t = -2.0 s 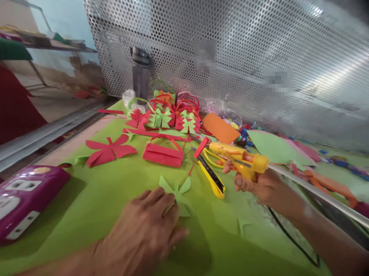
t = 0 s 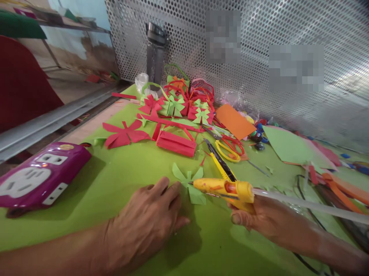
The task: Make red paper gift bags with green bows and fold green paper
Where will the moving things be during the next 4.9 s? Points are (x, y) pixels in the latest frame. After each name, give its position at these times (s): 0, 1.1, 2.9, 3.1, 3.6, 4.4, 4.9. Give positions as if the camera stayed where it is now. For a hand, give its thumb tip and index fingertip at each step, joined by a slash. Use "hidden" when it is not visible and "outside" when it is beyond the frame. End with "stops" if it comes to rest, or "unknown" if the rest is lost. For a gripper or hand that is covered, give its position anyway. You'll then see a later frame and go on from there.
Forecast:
yellow hot glue gun: (228, 190) (227, 192) (224, 190) (228, 193) (246, 176) (274, 179) (279, 191)
left hand: (184, 216)/(173, 209) (187, 227)/(177, 204) (187, 226)/(178, 205) (186, 224)/(177, 205) (186, 216)/(185, 195) (179, 210)/(183, 194) (182, 213)/(177, 205)
right hand: (231, 216)/(226, 208) (226, 211)/(223, 204) (224, 210)/(226, 204) (228, 214)/(228, 210) (252, 192)/(244, 169) (276, 182)/(275, 178) (201, 169)/(192, 165)

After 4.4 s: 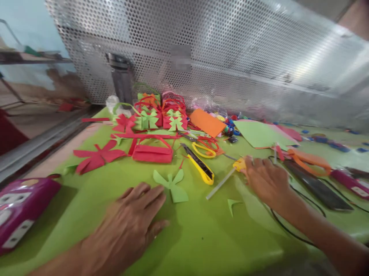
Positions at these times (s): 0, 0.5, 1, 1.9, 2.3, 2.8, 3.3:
yellow hot glue gun: (242, 166) (243, 174) (245, 187) stops
left hand: (161, 218)/(164, 201) (163, 220)/(158, 213) (160, 215)/(159, 212) unknown
right hand: (245, 168)/(245, 164) (177, 173)/(170, 172) (172, 171)/(173, 176) (173, 187)/(171, 188) (171, 186)/(174, 185) (172, 184)/(172, 187) (171, 183)/(171, 187)

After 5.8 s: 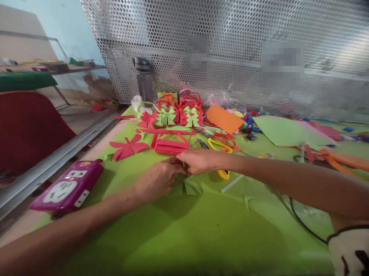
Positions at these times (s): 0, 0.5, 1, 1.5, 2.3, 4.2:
right hand: (190, 173)/(184, 171) (194, 173)/(190, 166) (219, 197)/(206, 196) (197, 187)/(197, 188) (194, 183)/(194, 183) (194, 180)/(197, 187)

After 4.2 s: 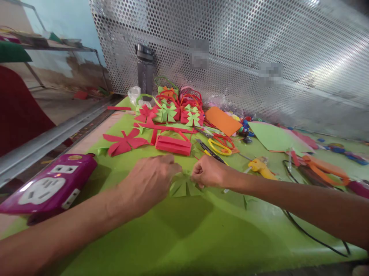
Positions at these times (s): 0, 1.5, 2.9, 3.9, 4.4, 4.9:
left hand: (165, 174)/(174, 178) (162, 191)/(186, 180) unknown
right hand: (197, 179)/(200, 187) (193, 179)/(189, 181) (191, 175)/(192, 177) (188, 164)/(176, 159) (195, 165)/(187, 161) (201, 183)/(202, 183)

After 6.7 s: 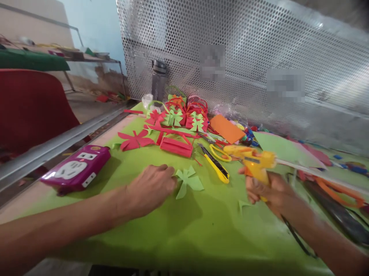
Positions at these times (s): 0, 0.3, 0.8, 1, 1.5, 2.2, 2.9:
yellow hot glue gun: (255, 163) (221, 178) (212, 178) stops
left hand: (166, 182)/(165, 189) (170, 182)/(172, 184) (179, 185)/(176, 187) stops
right hand: (249, 178)/(241, 172) (223, 201)/(219, 197) (215, 202)/(221, 210) (214, 204)/(219, 211) (213, 206)/(223, 214) (212, 207)/(224, 215) (212, 208)/(226, 216)

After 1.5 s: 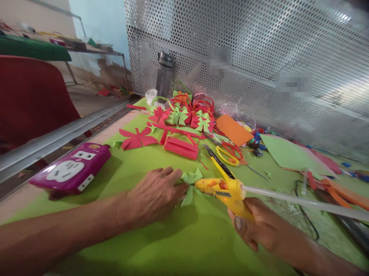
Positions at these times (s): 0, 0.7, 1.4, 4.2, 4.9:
yellow hot glue gun: (225, 191) (225, 192) (225, 191) (224, 192) (274, 178)
right hand: (227, 222)/(235, 229) (225, 222)/(236, 230) (225, 224)/(238, 231) (224, 225)/(234, 234) (272, 192)/(274, 177)

